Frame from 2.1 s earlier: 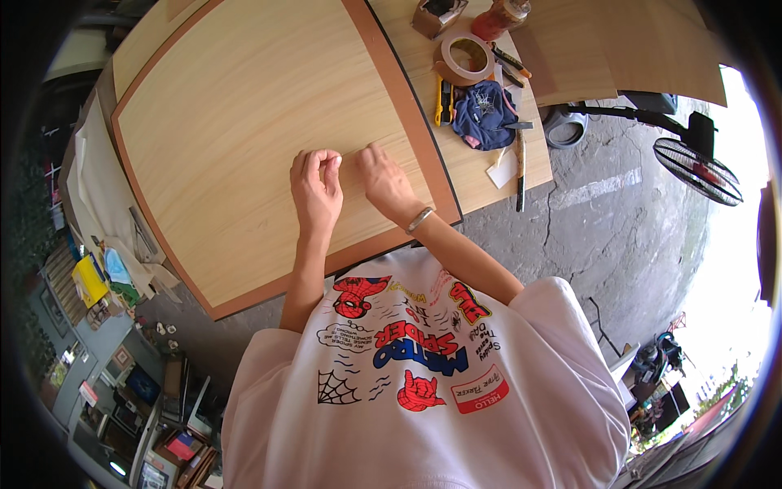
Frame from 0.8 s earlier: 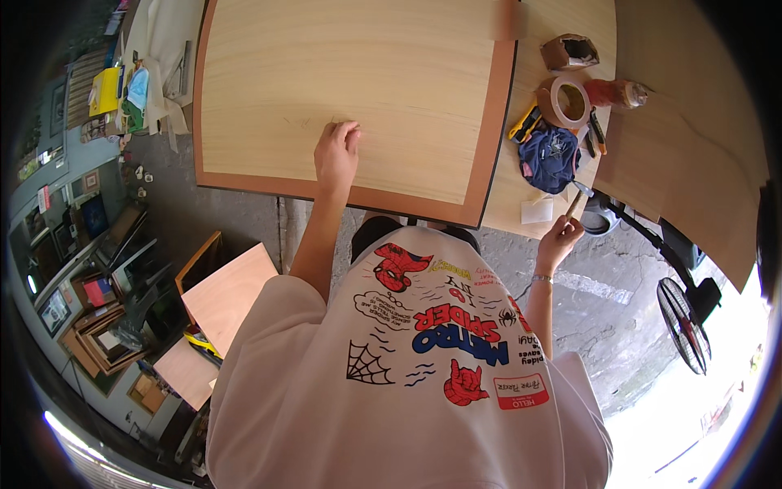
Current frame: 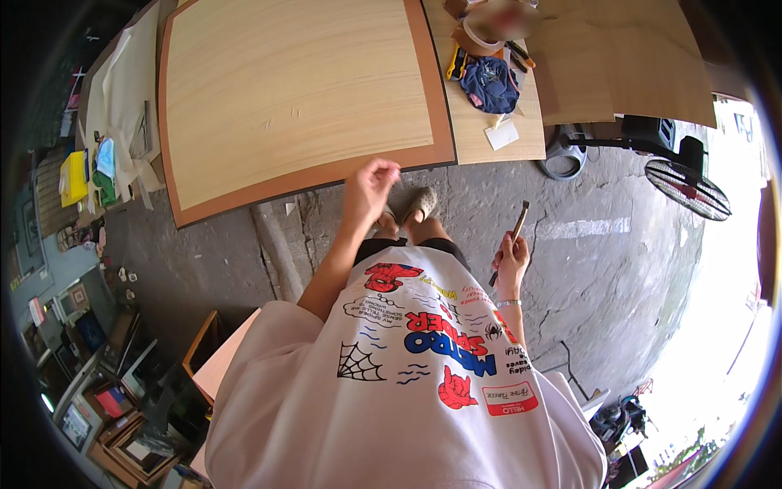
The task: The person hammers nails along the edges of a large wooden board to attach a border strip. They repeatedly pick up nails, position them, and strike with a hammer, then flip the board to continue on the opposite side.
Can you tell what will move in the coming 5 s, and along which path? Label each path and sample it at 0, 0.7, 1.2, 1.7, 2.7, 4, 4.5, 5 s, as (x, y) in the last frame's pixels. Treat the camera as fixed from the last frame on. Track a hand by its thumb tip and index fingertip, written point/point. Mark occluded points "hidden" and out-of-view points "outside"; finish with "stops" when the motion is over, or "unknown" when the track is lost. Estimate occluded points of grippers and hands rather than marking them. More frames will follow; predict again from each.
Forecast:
wooden-handled hammer: (514, 236) (522, 226) (498, 193) (473, 174) (455, 183) (439, 183) (443, 189) (462, 191)
left hand: (394, 168)/(394, 167) (442, 162)/(439, 163) (442, 160)/(439, 161) (442, 161)/(441, 163) (446, 168)/(441, 160) (431, 173)/(431, 153) stops
right hand: (507, 234)/(505, 233) (511, 244)/(505, 244) (502, 229)/(500, 223) (487, 211)/(495, 192) (483, 214)/(490, 191) (474, 211)/(482, 186) (475, 211)/(480, 184) (488, 205)/(497, 181)

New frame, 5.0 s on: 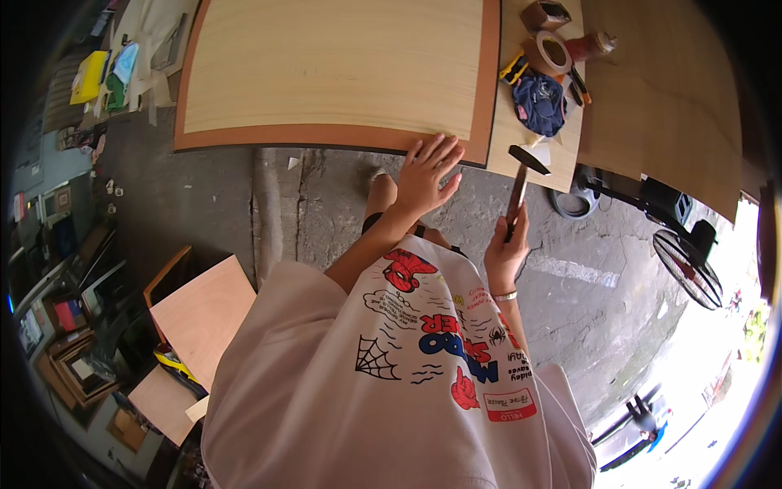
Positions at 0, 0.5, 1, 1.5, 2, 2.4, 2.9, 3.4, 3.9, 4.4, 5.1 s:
wooden-handled hammer: (516, 199) (466, 149) (448, 121) (455, 133) (477, 207) (461, 232) (449, 221) (440, 207) (441, 198) (436, 196) (450, 207)
small metal nail: hidden hidden hidden hidden (402, 150) (411, 152) (429, 156) (427, 157) (428, 157) (429, 155) hidden
left hand: (457, 174)/(461, 149) (361, 88)/(357, 83) (364, 84)/(367, 76) (360, 134)/(363, 130) (399, 153)/(396, 150) (407, 154)/(406, 152) (426, 155)/(423, 154) (425, 155)/(423, 153) (425, 155)/(424, 155) (426, 156)/(424, 154) (410, 165)/(418, 143)
right hand: (502, 219)/(519, 199) (458, 172)/(470, 153) (432, 145)/(450, 129) (433, 154)/(453, 144) (455, 222)/(477, 208) (438, 248)/(459, 235) (430, 242)/(451, 226) (428, 230)/(449, 209) (431, 221)/(452, 198) (431, 220)/(451, 198) (432, 225)/(454, 206)

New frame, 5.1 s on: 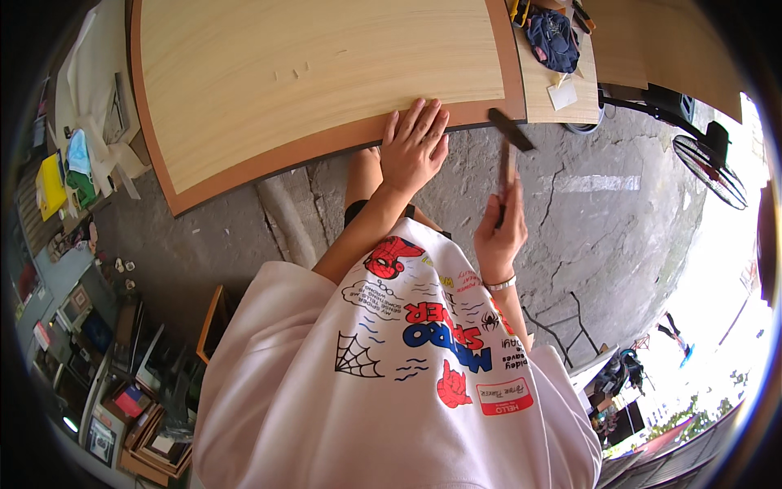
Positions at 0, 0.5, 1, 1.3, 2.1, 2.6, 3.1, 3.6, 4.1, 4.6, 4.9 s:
wooden-handled hammer: (506, 175) (479, 162) (479, 163) (511, 177) (504, 180) (489, 177) (484, 181) (447, 175) (433, 171) (445, 170) (445, 177)
small metal nail: (338, 53) (338, 53) (338, 53) (338, 53) (357, 91) (381, 149) (388, 140) (387, 140) (386, 141) (388, 141) hidden
left hand: (443, 138)/(447, 113) (443, 137)/(446, 111) (445, 139)/(445, 112) (404, 113)/(399, 95) (359, 91)/(358, 85) (386, 150)/(383, 147) (393, 132)/(389, 132) (392, 133)/(389, 133) (394, 134)/(391, 134) (396, 134)/(392, 133) (390, 145)/(371, 124)
right hand: (492, 198)/(511, 174) (482, 190)/(499, 164) (480, 191)/(495, 164) (496, 200)/(516, 178) (492, 203)/(512, 180) (479, 201)/(497, 175) (476, 208)/(492, 180) (452, 201)/(460, 170) (441, 198)/(445, 165) (447, 198)/(455, 165) (440, 198)/(448, 167)

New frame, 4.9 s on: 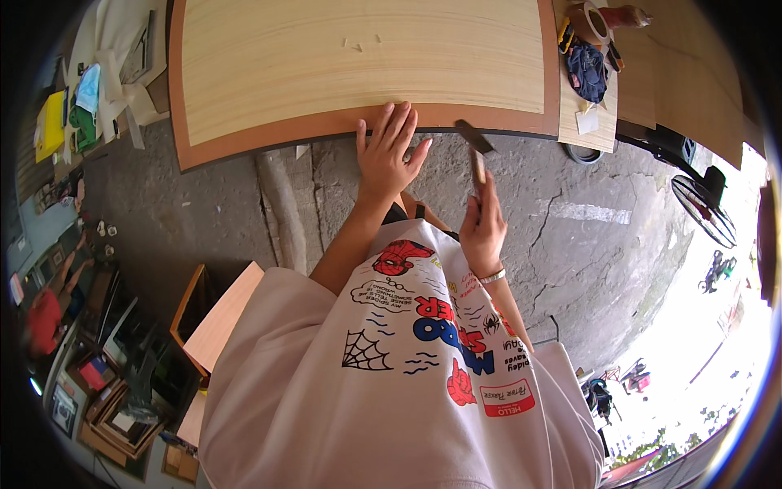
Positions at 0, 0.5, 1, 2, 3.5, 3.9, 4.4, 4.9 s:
wooden-handled hammer: (480, 176) (493, 169) (464, 162) (477, 173) (421, 198) (376, 175) (369, 174) (363, 175)
left hand: (427, 137)/(416, 112) (417, 136)/(415, 112) (417, 137)/(415, 112) (349, 49)/(353, 48) (339, 131)/(335, 131) stops
right hand: (471, 196)/(485, 166) (476, 193)/(500, 170) (469, 189)/(481, 158) (471, 201)/(485, 173) (411, 228)/(428, 199) (379, 207)/(386, 173) (371, 200)/(378, 168) (371, 200)/(378, 167)

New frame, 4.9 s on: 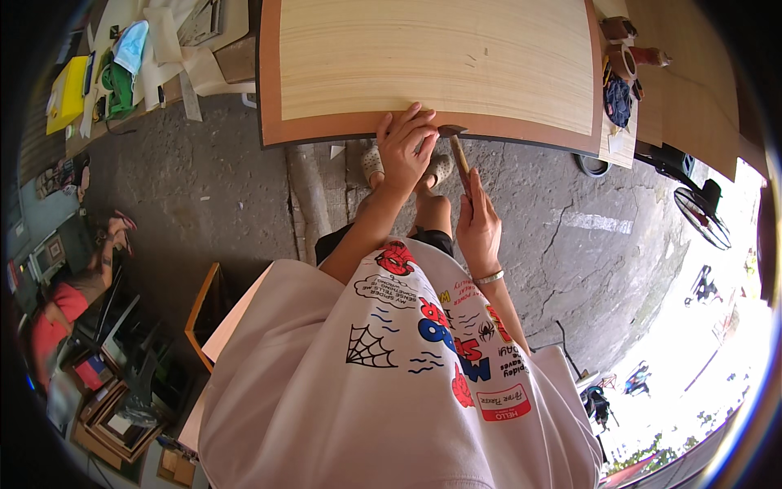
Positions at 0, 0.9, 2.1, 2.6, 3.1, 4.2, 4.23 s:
wooden-handled hammer: (464, 172) (472, 168) (469, 173) (486, 180) (521, 173) (459, 166) (456, 169)
left hand: (436, 131)/(434, 132) (418, 144)/(422, 120) (415, 143)/(422, 120) (417, 137)/(420, 121) (460, 62)/(468, 59) (364, 156)/(366, 154) (364, 156)/(366, 153)
right hand: (468, 196)/(481, 167) (469, 195)/(485, 168) (459, 198)/(472, 175) (474, 206)/(493, 182) (511, 196)/(528, 173) (449, 195)/(467, 170) (444, 197)/(461, 172)

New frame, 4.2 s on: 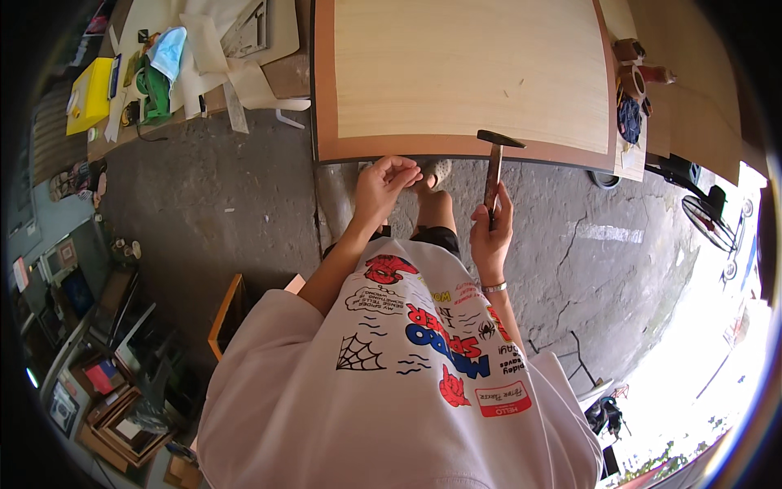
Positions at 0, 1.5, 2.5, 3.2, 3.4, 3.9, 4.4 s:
wooden-handled hammer: (492, 182) (456, 184) (450, 184) (445, 184) (469, 202) (462, 192) (464, 193)
small metal nail: (420, 171) (426, 148) (427, 149) hidden hidden hidden hidden
left hand: (412, 169)/(413, 166) (421, 147)/(421, 148) (424, 149)/(420, 149) (412, 156)/(411, 137) stops
right hand: (482, 208)/(497, 185) (457, 209)/(466, 182) (451, 210)/(457, 184) (448, 210)/(457, 186) (455, 214)/(469, 196) (456, 212)/(469, 191) (461, 219)/(472, 197)

